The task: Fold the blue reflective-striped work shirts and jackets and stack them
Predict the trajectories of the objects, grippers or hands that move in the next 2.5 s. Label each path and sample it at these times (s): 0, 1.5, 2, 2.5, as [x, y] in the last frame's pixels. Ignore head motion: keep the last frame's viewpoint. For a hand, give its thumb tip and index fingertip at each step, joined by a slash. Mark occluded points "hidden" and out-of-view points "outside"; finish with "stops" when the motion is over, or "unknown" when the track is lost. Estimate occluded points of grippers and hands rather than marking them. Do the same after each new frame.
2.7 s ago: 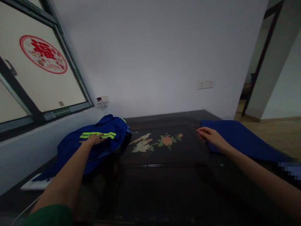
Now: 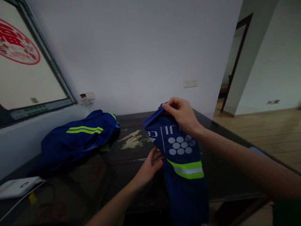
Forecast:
blue reflective-striped work shirt: [181, 157] [144, 156] [158, 150] [151, 131]
left hand: [163, 161]/[162, 149] [139, 125]/[134, 132] [136, 108]/[132, 117] [117, 72]/[107, 88]
right hand: [160, 106]/[166, 111] [163, 110]/[166, 113] [155, 94]/[158, 97] [157, 81]/[156, 85]

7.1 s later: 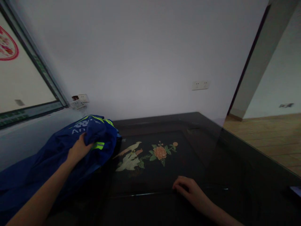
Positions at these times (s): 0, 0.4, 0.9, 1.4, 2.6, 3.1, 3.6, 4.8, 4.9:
blue reflective-striped work shirt: hidden [56, 166] [48, 176] stops
right hand: [175, 185]/[174, 191] [175, 185]/[173, 190] [161, 177]/[162, 186] [159, 185]/[157, 190] [161, 193]/[157, 189] [161, 193]/[157, 188] stops

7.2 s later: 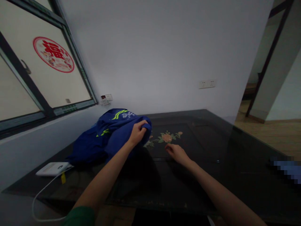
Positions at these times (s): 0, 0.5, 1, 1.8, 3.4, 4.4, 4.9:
blue reflective-striped work shirt: [123, 133] [161, 168] [156, 179] [156, 172] [157, 73] [172, 179] [172, 179]
left hand: [146, 127]/[147, 130] outside [117, 212]/[119, 184] [123, 155]/[119, 152] [103, 49]/[101, 51] [119, 209]/[126, 206] [149, 146]/[146, 137]
right hand: [168, 150]/[165, 150] [178, 141]/[176, 142] [156, 172]/[151, 169] [169, 172]/[162, 170] [209, 46]/[211, 42] [247, 215]/[231, 210] [203, 146]/[200, 142]

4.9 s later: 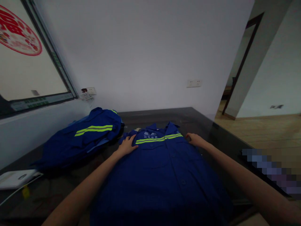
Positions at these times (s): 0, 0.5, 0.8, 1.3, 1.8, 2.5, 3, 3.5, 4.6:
blue reflective-striped work shirt: [161, 173] [156, 177] [155, 184] [158, 181] [158, 181] [156, 187] stops
left hand: [137, 144]/[135, 134] [104, 144]/[105, 144] [100, 160]/[100, 160] [140, 137]/[140, 135] [139, 133]/[140, 133] [143, 137]/[143, 135] [140, 137]/[141, 135] [139, 136]/[140, 135] [137, 135]/[137, 134]
right hand: [189, 141]/[186, 138] [208, 143]/[207, 144] [213, 150]/[210, 148] [170, 135]/[171, 134] [168, 139]/[166, 134] [147, 133]/[150, 131] [145, 144]/[146, 137] [142, 141]/[145, 139] [146, 142]/[147, 140]

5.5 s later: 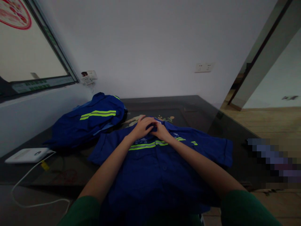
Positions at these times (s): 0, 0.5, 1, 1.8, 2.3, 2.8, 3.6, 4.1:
left hand: [151, 127]/[156, 123] [153, 123]/[152, 124] [154, 124]/[155, 125] [145, 121]/[145, 124] [140, 115]/[141, 108] [141, 115]/[140, 115] [141, 116]/[139, 117] [141, 117]/[138, 119]
right hand: [150, 133]/[150, 126] [153, 130]/[153, 127] [151, 130]/[153, 127] [170, 126]/[172, 126] [174, 117]/[175, 106] [172, 122]/[166, 110] [172, 120]/[173, 118] [167, 117]/[171, 116]

